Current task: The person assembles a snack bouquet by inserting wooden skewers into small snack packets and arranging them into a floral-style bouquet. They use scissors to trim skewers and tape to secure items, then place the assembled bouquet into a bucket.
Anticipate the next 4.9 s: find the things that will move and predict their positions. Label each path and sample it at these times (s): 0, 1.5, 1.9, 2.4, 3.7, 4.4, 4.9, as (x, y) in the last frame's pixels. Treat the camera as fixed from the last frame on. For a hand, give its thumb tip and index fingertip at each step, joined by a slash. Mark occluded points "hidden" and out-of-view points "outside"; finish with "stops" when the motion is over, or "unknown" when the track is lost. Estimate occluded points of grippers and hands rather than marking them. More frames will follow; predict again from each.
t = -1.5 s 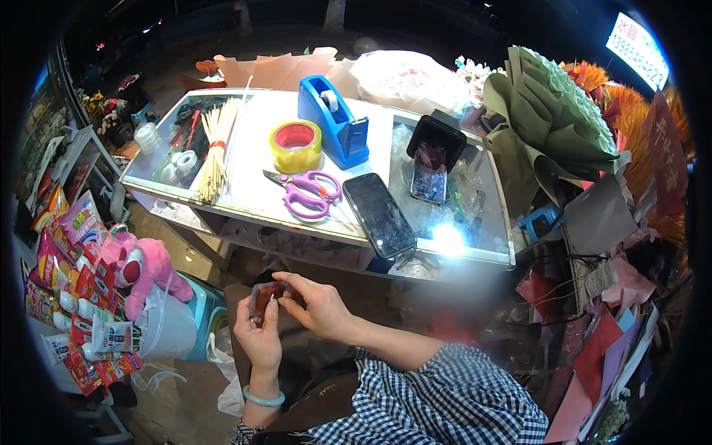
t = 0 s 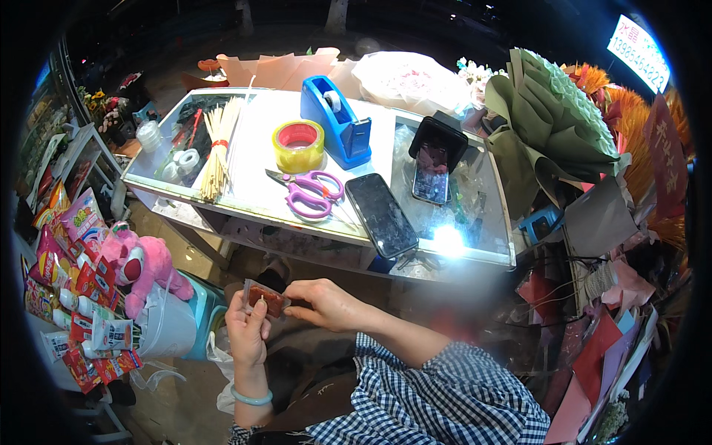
small clear packet of red snack: (265, 298) (255, 300) (245, 303) (260, 303) (262, 288) (267, 285) (257, 294)
wooden skewer: (263, 300) (251, 301) (241, 306) (258, 305) hidden (266, 292) (256, 308)
left hand: (262, 301)/(258, 293) (252, 301)/(247, 293) (239, 305)/(233, 295) (257, 308)/(251, 293) (267, 295)/(263, 278) (255, 297)/(263, 291) (229, 296)/(253, 297)
right hand: (292, 311)/(289, 302) (278, 311)/(273, 296) (360, 116)/(373, 111) (350, 113)/(349, 112) (273, 294)/(276, 295) (270, 297)/(289, 295) (283, 299)/(291, 296)

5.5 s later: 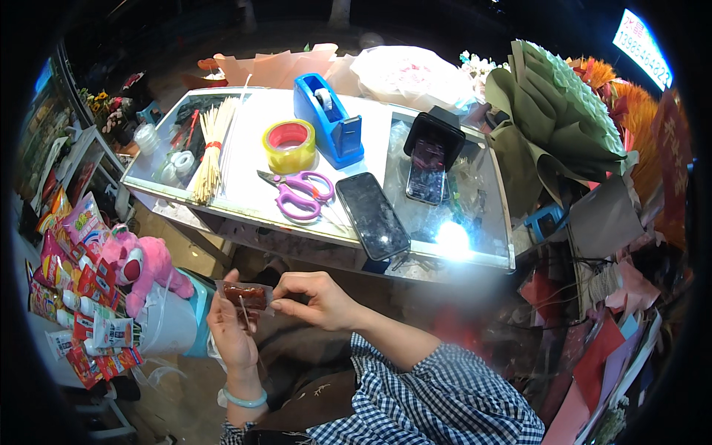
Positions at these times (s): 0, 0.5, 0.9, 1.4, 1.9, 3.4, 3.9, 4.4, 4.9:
small clear packet of red snack: (246, 297) (262, 311) (220, 298) (204, 296) (215, 284) (237, 288) (259, 298) (256, 297) (255, 290)
wooden skewer: (245, 314) (263, 352) (254, 339) (259, 340) (269, 327) hidden hidden hidden (306, 296)
left hand: (223, 296)/(234, 279) (249, 316)/(258, 305) (212, 312)/(212, 291) (196, 312)/(198, 286) (204, 295)/(211, 277) (235, 297)/(231, 281) (262, 302)/(257, 283) (255, 301)/(254, 283) (253, 297)/(249, 280)
right hand: (277, 308)/(277, 301) (287, 321)/(279, 311) (356, 113)/(367, 109) (353, 112)/(347, 115) (371, 142)/(377, 146) (240, 299)/(245, 316) (266, 309)/(261, 308) (265, 312)/(268, 309) (271, 299)/(281, 300)

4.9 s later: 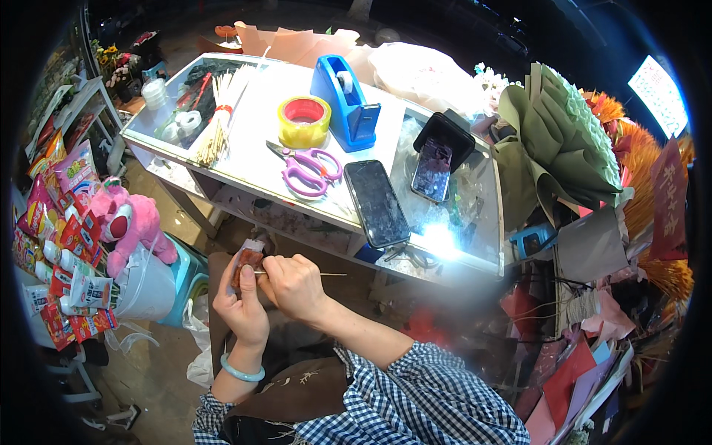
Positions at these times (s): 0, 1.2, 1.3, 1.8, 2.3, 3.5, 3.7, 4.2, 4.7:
small clear packet of red snack: (249, 261) (233, 262) (230, 259) (220, 262) (239, 263) (253, 291) (262, 284) stops
wooden skewer: (300, 274) (316, 278) (316, 278) (244, 282) (241, 271) hidden hidden hidden hidden
left hand: (247, 268)/(245, 250) (222, 267)/(233, 258) (217, 265)/(230, 261) (217, 264)/(216, 253) (244, 277)/(238, 263) (260, 292)/(259, 286) (255, 291)/(256, 281) (265, 297)/(264, 286) (259, 291)/(260, 286)
right hand: (263, 273)/(274, 275) (255, 296)/(248, 276) (251, 303)/(240, 279) (252, 279)/(253, 256) (254, 277)/(252, 261) (268, 298)/(260, 282) (268, 296)/(258, 278) (275, 300)/(267, 281) (275, 296)/(271, 281)

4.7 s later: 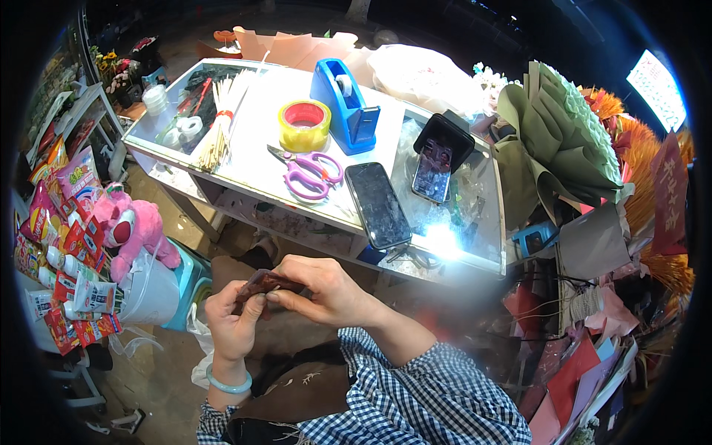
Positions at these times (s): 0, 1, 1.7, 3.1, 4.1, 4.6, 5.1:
small clear packet of red snack: (266, 285) (264, 292) (257, 283) (275, 261) (254, 271) (249, 272) (249, 284)
wooden skewer: hidden hidden (255, 287) (271, 268) hidden hidden hidden
left hand: (263, 294)/(264, 289) (271, 308)/(277, 305) (260, 296)/(262, 285) (263, 280)/(267, 265) (266, 274)/(258, 265) (243, 276)/(248, 275) (228, 271)/(239, 282)
right hand: (279, 298)/(275, 283) (275, 295)/(274, 291) (275, 250)/(271, 241) (378, 131)/(384, 141) (268, 270)/(270, 276) (256, 280)/(268, 260) (258, 302)/(260, 290)

